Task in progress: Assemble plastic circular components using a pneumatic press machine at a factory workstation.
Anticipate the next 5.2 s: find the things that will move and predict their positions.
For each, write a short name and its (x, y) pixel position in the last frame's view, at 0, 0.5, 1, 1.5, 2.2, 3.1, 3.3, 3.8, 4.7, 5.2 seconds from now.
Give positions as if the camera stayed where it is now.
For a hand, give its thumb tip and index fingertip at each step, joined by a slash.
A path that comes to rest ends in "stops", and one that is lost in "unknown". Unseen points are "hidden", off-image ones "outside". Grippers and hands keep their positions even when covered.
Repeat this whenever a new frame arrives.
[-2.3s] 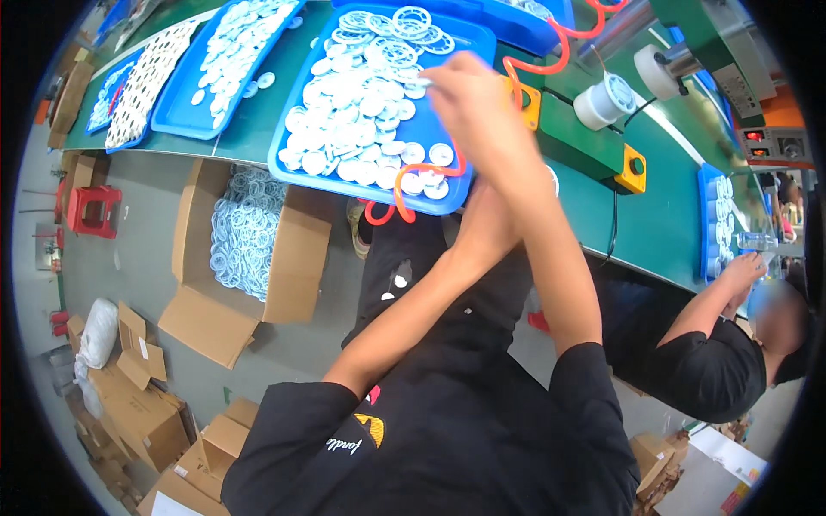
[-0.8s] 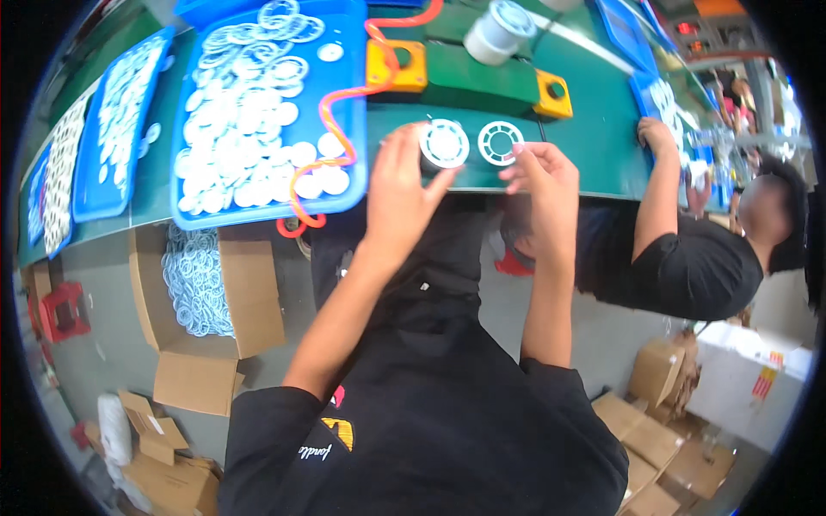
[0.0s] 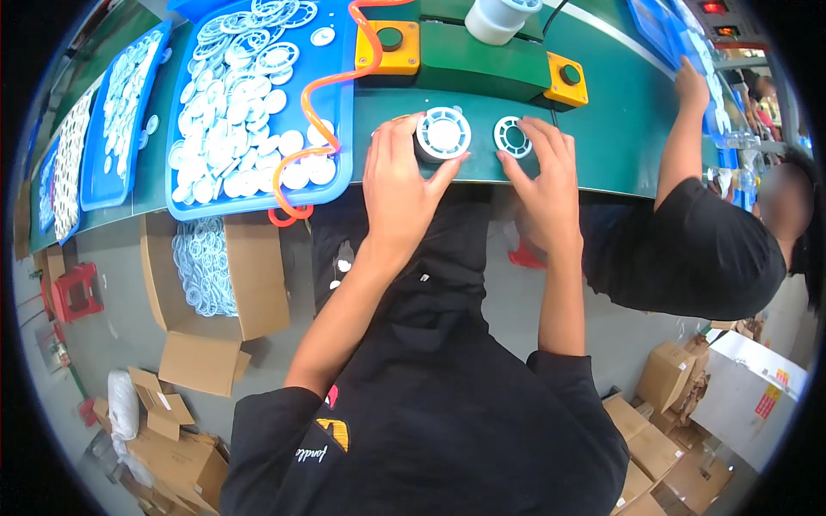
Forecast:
pale blue cylindrical housing with wire: (444, 135) (443, 138) (444, 135) (443, 136) (450, 136) outside stops
pale blue spoked ring: (514, 137) (446, 135) (447, 132) (448, 135) (448, 136) outside outside outside (506, 6) (506, 6)
left hand: (460, 158)/(422, 118) (452, 159)/(423, 120) (452, 158)/(421, 120) (466, 158)/(423, 110) (468, 155)/(439, 103) (532, 15)/outside (523, 12)/outside (529, 14)/outside (505, 60)/outside (439, 101)/(408, 67)
right hand: (505, 156)/(522, 125) (434, 161)/(459, 114) (438, 153)/(459, 109) (436, 159)/(457, 113) (433, 158)/(455, 113) outside outside outside (499, 29)/(519, 1) (559, 82)/(566, 85)

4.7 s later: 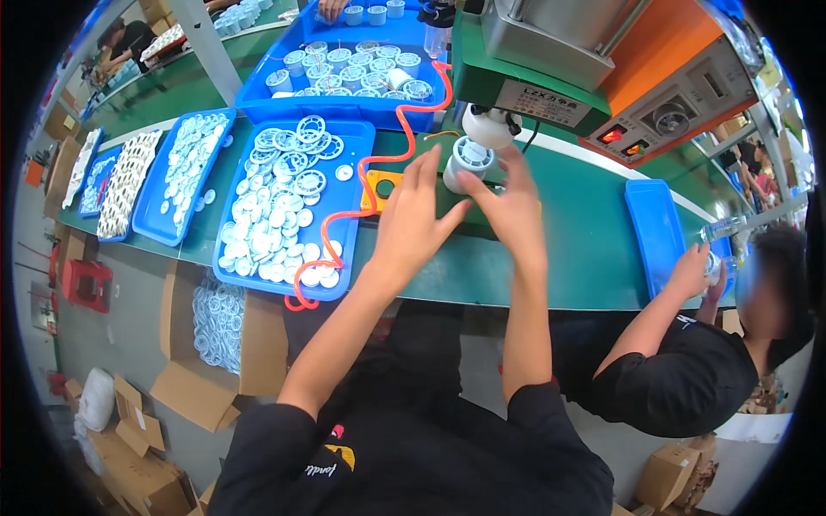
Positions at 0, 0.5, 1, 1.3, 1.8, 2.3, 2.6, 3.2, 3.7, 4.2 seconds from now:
left hand: (463, 205)/(437, 147) (419, 234)/(397, 206) (367, 251)/(359, 231) (265, 62)/(266, 60) (343, 59)/(346, 46) (359, 68)/(365, 57) (324, 55)/(319, 49) (320, 85)/(341, 65) (316, 91)/(342, 75) (321, 92)/(346, 72)
right hand: (460, 179)/(483, 148) (519, 215)/(527, 216) (454, 253)/(459, 239) (345, 24)/(342, 19) (394, 69)/(394, 59) (389, 67)/(376, 61) (381, 65)/(367, 61) (372, 69)/(361, 64) (376, 75)/(363, 65) (389, 73)/(378, 61)

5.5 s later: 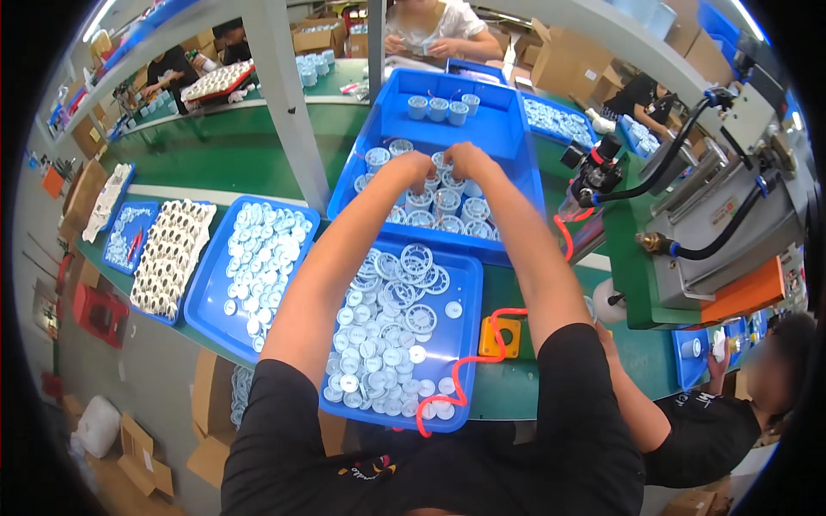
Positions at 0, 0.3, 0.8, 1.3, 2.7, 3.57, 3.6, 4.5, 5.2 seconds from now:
bunch of pale blue housings: (413, 191) (419, 175) (404, 160) (383, 139) (551, 428) (591, 376) (593, 378) (561, 377) (583, 383)
bunch of four pale blue housings: (454, 174) (465, 164) (464, 155) (443, 169) (621, 368) (635, 358) stops
pale blue cylindrical housing: hidden hidden (410, 186) (397, 170) (541, 446) (582, 401) (583, 403) (604, 381) (609, 375)
left hand: (413, 196)/(429, 178) (419, 179)/(437, 160) (395, 160)/(419, 143) (375, 137)/(402, 114) (545, 406)/(590, 382) (584, 372)/(614, 349) (582, 373)/(613, 350) (577, 368)/(584, 352) (539, 403)/(558, 392)
right hand: (457, 182)/(444, 163) (467, 166)/(453, 148) (469, 157)/(452, 137) (442, 165)/(426, 142) (623, 365)/(619, 332) (592, 385)/(613, 342) (573, 404)/(597, 350) (588, 381)/(618, 368) (550, 390)/(595, 375)

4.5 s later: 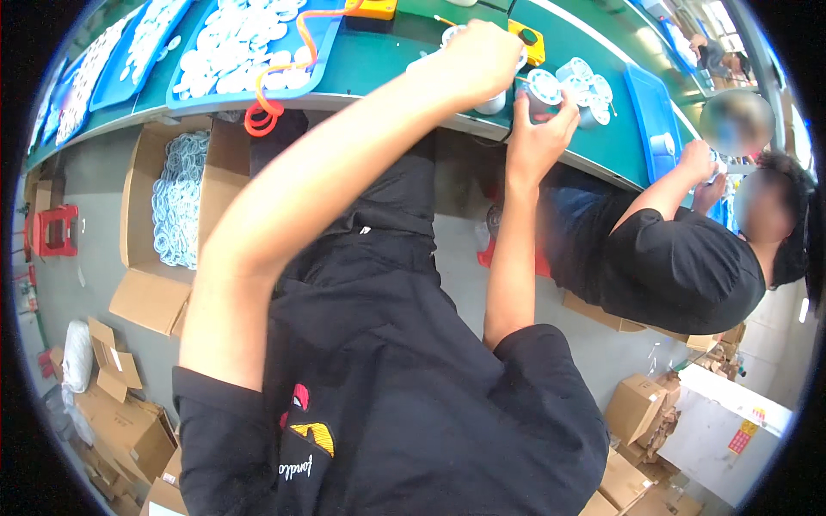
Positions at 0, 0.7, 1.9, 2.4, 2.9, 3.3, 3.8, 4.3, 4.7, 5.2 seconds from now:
bunch of pale blue housings: (475, 71) (503, 75) stops
pale blue cylindrical housing with wire: hidden (428, 64) (396, 78) (414, 75) (407, 78) (401, 81) (413, 76) (408, 78) (404, 73) (400, 76)
small white disc: hidden hidden hidden (268, 32) (325, 23) (399, 75) (410, 71) (407, 70) (401, 66) (399, 69)
pale blue spoked ring: hidden hidden outside outside outside outside (313, 11) outside (402, 67) (401, 74)
left hand: (498, 63)/(506, 49) (444, 99)/(465, 71) (409, 108)/(374, 43) (433, 101)/(403, 50) (398, 106)/(383, 61) (404, 111)/(389, 58) (416, 107)/(398, 56) (411, 107)/(393, 61) (404, 109)/(392, 58) (395, 114)/(389, 61)
right hand: (519, 95)/(562, 89) (463, 96)/(525, 77) (401, 49)/(404, 54) (287, 70)/(280, 57) (349, 29)/(343, 17) (369, 27)/(374, 3) (311, 17)/outside outside (390, 92)/(418, 54) (390, 94)/(411, 54)

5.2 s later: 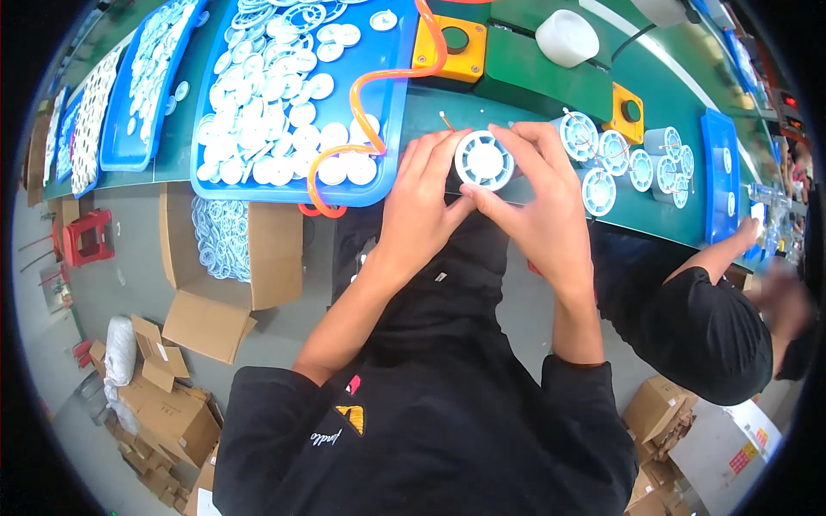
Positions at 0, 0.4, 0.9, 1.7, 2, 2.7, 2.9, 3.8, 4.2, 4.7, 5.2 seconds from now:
pale blue cylindrical housing with wire: (483, 163) (489, 161) (606, 27) (600, 20) (592, 16) (593, 24) stops
small white disc: (484, 160) (490, 158) (604, 20) (597, 16) (590, 12) (597, 15) (597, 15) (597, 15) (597, 15) (597, 15) hidden
pale blue spoked ring: (484, 160) (489, 157) (602, 21) (598, 17) (592, 13) (602, 19) stops
pale blue cylindrical housing with wire: (576, 137) (576, 137) (576, 137) (576, 137) (576, 137) (576, 137) (576, 137) (458, 155) (476, 154) (491, 158) (473, 165)
small white disc: hidden hidden hidden hidden hidden hidden hidden hidden hidden (322, 84) (393, 152)
left hand: (471, 191)/(466, 132) (498, 187)/(471, 125) (591, 52)/outside (580, 48)/outside (570, 48)/outside (492, 95)/(468, 47) (493, 111)/(477, 61) (481, 179)/(440, 112) (488, 183)/(470, 118) (502, 180)/(474, 124) (483, 192)/(479, 136)
right hand: (472, 190)/(498, 135) (474, 181)/(497, 130) (581, 24)/(599, 3) (571, 30)/(590, 5) (556, 23)/(571, 7) (620, 108)/(622, 104) (620, 125)/(626, 114) (475, 150)/(473, 134) (493, 125)/(492, 135) (310, 135)/(307, 124) (412, 145)/(405, 125)

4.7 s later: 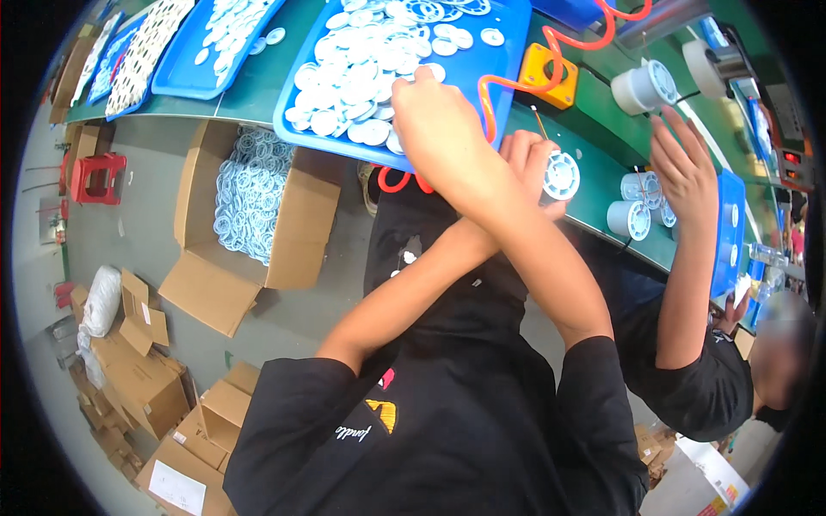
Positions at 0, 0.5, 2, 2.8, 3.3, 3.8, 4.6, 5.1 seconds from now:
pale blue cylindrical housing with wire: (558, 177) (542, 180) (561, 180) (550, 182) (553, 181) (552, 184) (556, 181) (667, 89)
small white disc: (431, 74) (501, 147) (564, 176) (553, 174) (555, 176) (553, 181) (557, 179) (667, 84)
pale blue spoked ring: hidden hidden outside (582, 186) (558, 180) (553, 182) (557, 180) (666, 85)
left hand: (560, 199)/(551, 145) (545, 205)/(551, 156) (552, 206)/(552, 152) (544, 209)/(548, 157) (536, 207)/(546, 155) (534, 206)/(546, 156) (563, 207)/(555, 148) (653, 108)/(665, 64)
right hand: (406, 116)/(405, 105) (517, 146)/(519, 127) outside (567, 192)/(594, 174) (545, 195)/(573, 159) (539, 195)/(571, 159) (540, 198)/(567, 162) (658, 84)/(672, 70)

